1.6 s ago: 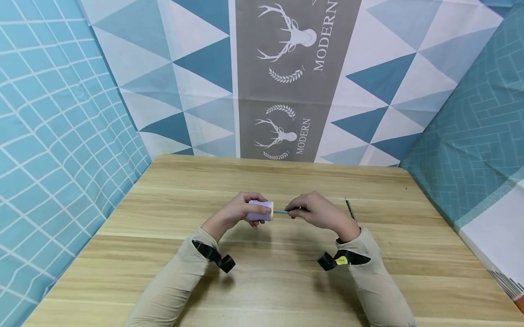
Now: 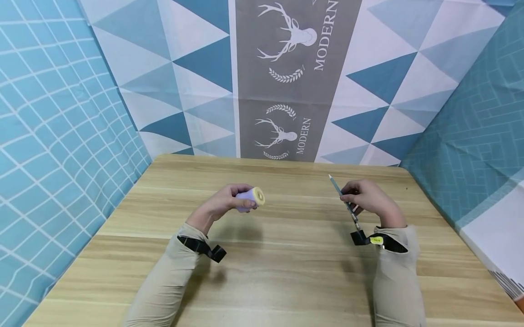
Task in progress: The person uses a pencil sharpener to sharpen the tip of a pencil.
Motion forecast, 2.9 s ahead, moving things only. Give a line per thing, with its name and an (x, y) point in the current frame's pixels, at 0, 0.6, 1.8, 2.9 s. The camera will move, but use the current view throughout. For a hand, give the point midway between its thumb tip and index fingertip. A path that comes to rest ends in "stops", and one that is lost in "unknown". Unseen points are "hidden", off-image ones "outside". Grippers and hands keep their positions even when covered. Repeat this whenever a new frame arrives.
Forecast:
purple pencil sharpener with yellow top: (251, 198) (244, 191) (241, 191) (253, 210)
teal pencil: (341, 194) (342, 208) (340, 214) (341, 219)
left hand: (253, 200) (244, 191) (237, 190) (248, 211)
right hand: (337, 198) (339, 211) (336, 218) (326, 201)

